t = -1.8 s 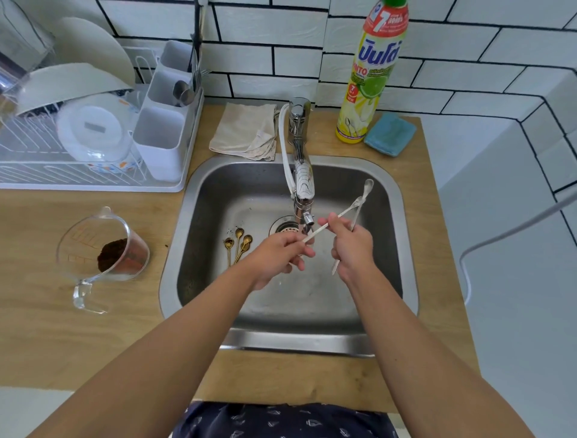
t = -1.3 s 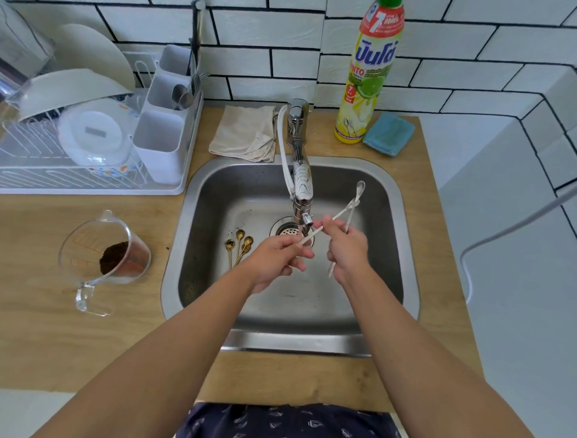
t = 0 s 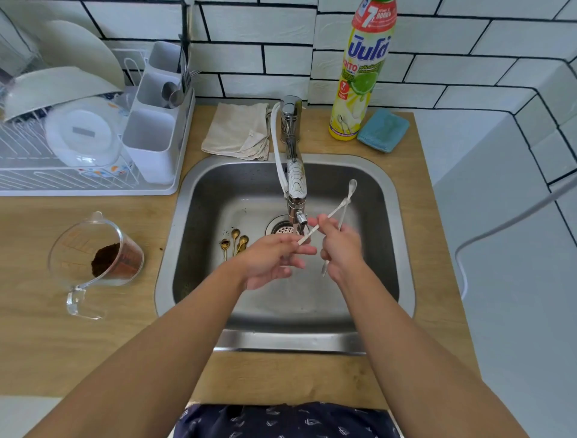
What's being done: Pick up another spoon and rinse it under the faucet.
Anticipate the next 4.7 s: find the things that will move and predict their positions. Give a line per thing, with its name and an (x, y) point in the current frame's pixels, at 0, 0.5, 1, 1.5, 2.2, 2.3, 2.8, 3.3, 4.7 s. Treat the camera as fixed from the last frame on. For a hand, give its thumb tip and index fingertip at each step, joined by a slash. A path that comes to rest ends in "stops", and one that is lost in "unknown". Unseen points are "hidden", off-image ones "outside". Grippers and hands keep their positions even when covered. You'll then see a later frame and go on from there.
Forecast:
long silver spoon: (340, 225) (318, 233) (314, 234) (310, 237) (316, 234) (317, 235) (310, 236) (318, 239) (328, 227)
long silver spoon: (319, 226) (280, 251) (279, 256) (274, 257) (268, 266) (267, 263) (263, 264) (275, 253) (315, 220)
left hand: (299, 240)/(309, 244) (286, 244)/(293, 252) (279, 252)/(283, 267) (271, 258)/(276, 272) (282, 247)/(268, 273) (278, 245)/(267, 272) (277, 247)/(265, 273) (276, 252)/(279, 253) (291, 235)/(296, 242)
right hand: (322, 216)/(314, 222) (288, 232)/(288, 232) (285, 240)/(297, 230) (293, 231)/(290, 238) (293, 225)/(289, 236) (297, 225)/(289, 234) (290, 230)/(281, 234) (296, 229)/(292, 240) (311, 218)/(304, 229)

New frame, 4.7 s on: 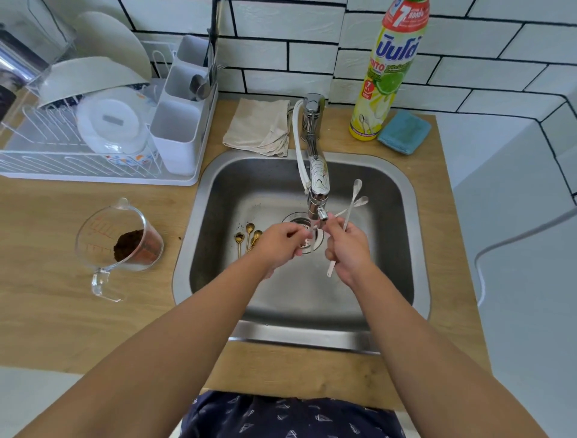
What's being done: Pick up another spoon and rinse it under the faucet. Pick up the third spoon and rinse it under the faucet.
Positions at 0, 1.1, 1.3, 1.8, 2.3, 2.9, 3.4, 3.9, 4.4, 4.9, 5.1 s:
long silver spoon: (344, 226) (345, 226) (345, 230) (347, 230) (341, 237) (324, 237) (324, 238) (324, 234) (325, 244) (319, 241) (312, 244)
long silver spoon: (332, 218) (345, 232) (344, 236) (345, 236) (341, 242) (324, 241) (325, 241) (325, 237) (328, 246) (321, 244) (314, 246)
small gold spoon: (253, 243) (253, 243) (253, 243) (250, 249) (286, 242) (298, 245) (300, 246) (304, 248) (303, 249) (305, 255) (296, 248)
left hand: (307, 231)/(312, 239) (281, 253)/(276, 265) (248, 256)/(245, 248) (238, 255)/(237, 253) (281, 248)/(282, 254) (290, 249)/(297, 256) (295, 252)/(302, 257) (297, 257)/(301, 260) (295, 253)/(300, 260) (299, 256)/(302, 261) (291, 250)/(297, 249)
right hand: (328, 216)/(321, 226) (338, 219)/(327, 223) (336, 224)/(325, 226) (335, 227)/(325, 226) (324, 228)/(319, 229) (307, 229)/(300, 228) (306, 227)/(302, 229) (310, 223)/(301, 232) (301, 235)/(303, 239) (313, 228)/(298, 237) (291, 239)/(291, 239)

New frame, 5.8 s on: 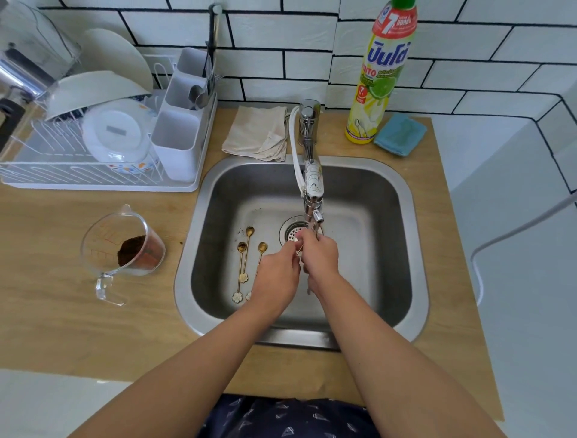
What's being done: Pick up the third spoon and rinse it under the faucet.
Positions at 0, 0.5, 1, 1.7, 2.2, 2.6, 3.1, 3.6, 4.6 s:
long silver spoon: (316, 241) (324, 238) (329, 238) (372, 233) (360, 231) (366, 238) (362, 237) (358, 237) (360, 228)
long silver spoon: (318, 243) (326, 240) (332, 241) (373, 235) (362, 234) (367, 241) (364, 240) (360, 239) (362, 230)
small gold spoon: (298, 251) (294, 263) (298, 254) (343, 228) (332, 230) (333, 233) (331, 232) (324, 232) (330, 226)
left hand: (294, 252)/(297, 241) (299, 251)/(303, 259) (293, 251)/(301, 266) (320, 231)/(325, 233) (316, 228)/(319, 239) (311, 227)/(322, 241) (309, 229)/(316, 236) (304, 232)/(314, 235) (315, 234)/(322, 243)
right hand: (302, 234)/(295, 240) (311, 226)/(301, 234) (312, 230)/(301, 236) (356, 219)/(349, 224) (341, 219)/(337, 225) (344, 222)/(342, 228) (343, 223)/(338, 230) (339, 221)/(332, 230) (345, 215)/(339, 221)

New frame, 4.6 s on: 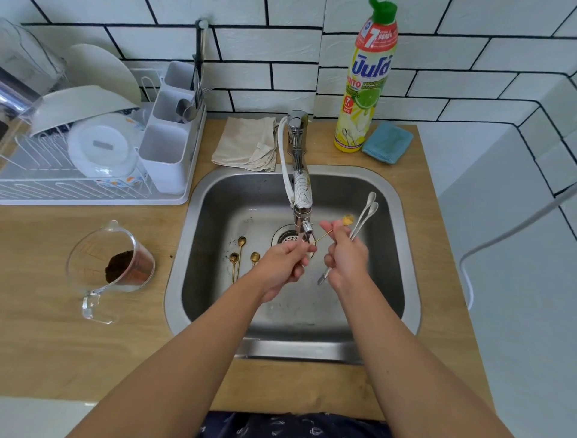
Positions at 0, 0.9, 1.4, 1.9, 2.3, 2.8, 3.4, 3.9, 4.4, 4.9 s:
long silver spoon: (351, 236) (318, 253) (323, 252) (329, 244) (334, 246) (316, 242) (328, 244) (331, 242) (320, 250) (312, 256)
long silver spoon: (352, 238) (321, 256) (326, 255) (331, 247) (335, 249) (318, 244) (331, 247) (334, 245) (322, 251) (315, 257)
small gold spoon: (321, 235) (305, 244) (309, 246) (306, 245) (303, 244) (298, 247) (306, 248) (303, 248) (305, 251) (304, 245)
left hand: (306, 243)/(314, 252) (290, 259)/(297, 265) (291, 260)/(296, 262) (281, 259)/(282, 253) (284, 258)/(284, 255) (293, 268)/(289, 260) (292, 267)/(297, 271) (289, 269)/(293, 273) (292, 271)/(288, 269) (290, 265)/(286, 266)
right hand: (336, 223)/(330, 229) (292, 249)/(293, 251) (300, 246)/(295, 251) (307, 236)/(302, 239) (309, 237)/(308, 240) (298, 238)/(292, 239) (305, 235)/(305, 241) (308, 234)/(304, 242) (297, 244)/(294, 247) (292, 251)/(290, 257)

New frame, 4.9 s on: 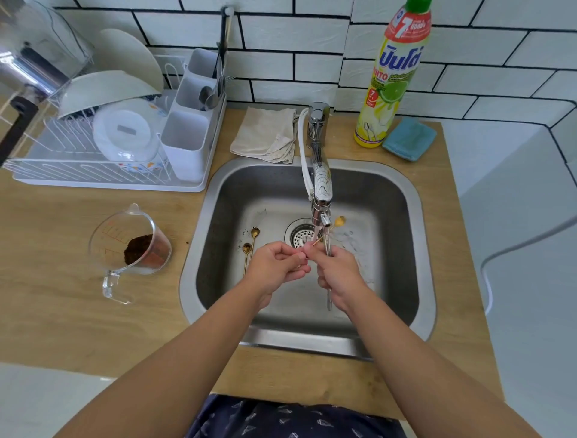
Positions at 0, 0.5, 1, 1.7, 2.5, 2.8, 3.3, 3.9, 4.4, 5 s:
long silver spoon: (326, 250) (331, 242) (327, 242) (329, 246) (334, 240) (328, 244) (324, 249) (372, 239) (373, 245) (370, 239)
long silver spoon: (329, 252) (334, 244) (330, 245) (332, 248) (337, 243) (330, 247) (326, 251) (374, 243) (374, 248) (372, 242)
small gold spoon: (319, 238) (299, 263) (297, 266) (292, 262) (291, 259) (294, 260) (294, 259) (339, 234) stops
left hand: (304, 258)/(300, 258) (293, 286)/(295, 282) (287, 287)/(288, 290) (282, 272)/(278, 284) (286, 256)/(282, 279) (289, 265)/(287, 284) (290, 262)/(288, 281) (320, 230)/(327, 244) (321, 234)/(332, 238) (317, 235)/(326, 246)
right hand: (306, 245)/(304, 250) (308, 237)/(313, 233) (313, 236)/(307, 243) (317, 233)/(310, 243) (308, 234)/(317, 238) (316, 235)/(309, 242) (304, 239)/(296, 246) (361, 229)/(349, 233) (360, 234)/(354, 239) (352, 226)/(345, 234)

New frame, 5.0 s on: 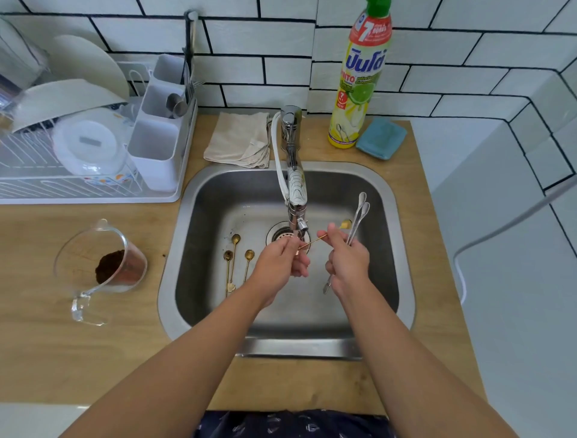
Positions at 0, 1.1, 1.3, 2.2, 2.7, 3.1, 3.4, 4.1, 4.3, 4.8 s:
long silver spoon: (349, 239) (348, 240) (343, 239) (314, 248) (307, 250) (313, 241) (313, 247) (312, 242) (307, 248) (341, 241)
long silver spoon: (351, 242) (347, 243) (343, 242) (314, 252) (310, 251) (315, 243) (315, 249) (315, 244) (309, 249) (341, 244)
small gold spoon: (318, 238) (320, 239) (317, 237) (299, 241) (275, 271) (276, 265) (274, 267) (294, 247) (301, 243) (340, 242)
left hand: (296, 239)/(306, 249) (298, 249)/(302, 245) (299, 245)/(299, 252) (286, 258)/(292, 261) (267, 282)/(266, 295) (265, 275)/(275, 284) (262, 271)/(265, 288) (279, 272)/(282, 269) (293, 268)/(287, 268) (260, 265)/(253, 265)
right hand: (331, 227)/(324, 236) (330, 230)/(326, 234) (326, 228)/(317, 232) (290, 244)/(286, 247) (295, 240)/(287, 245) (301, 233)/(291, 232) (296, 236)/(294, 245) (297, 231)/(288, 234) (291, 236)/(283, 246) (336, 229)/(329, 238)

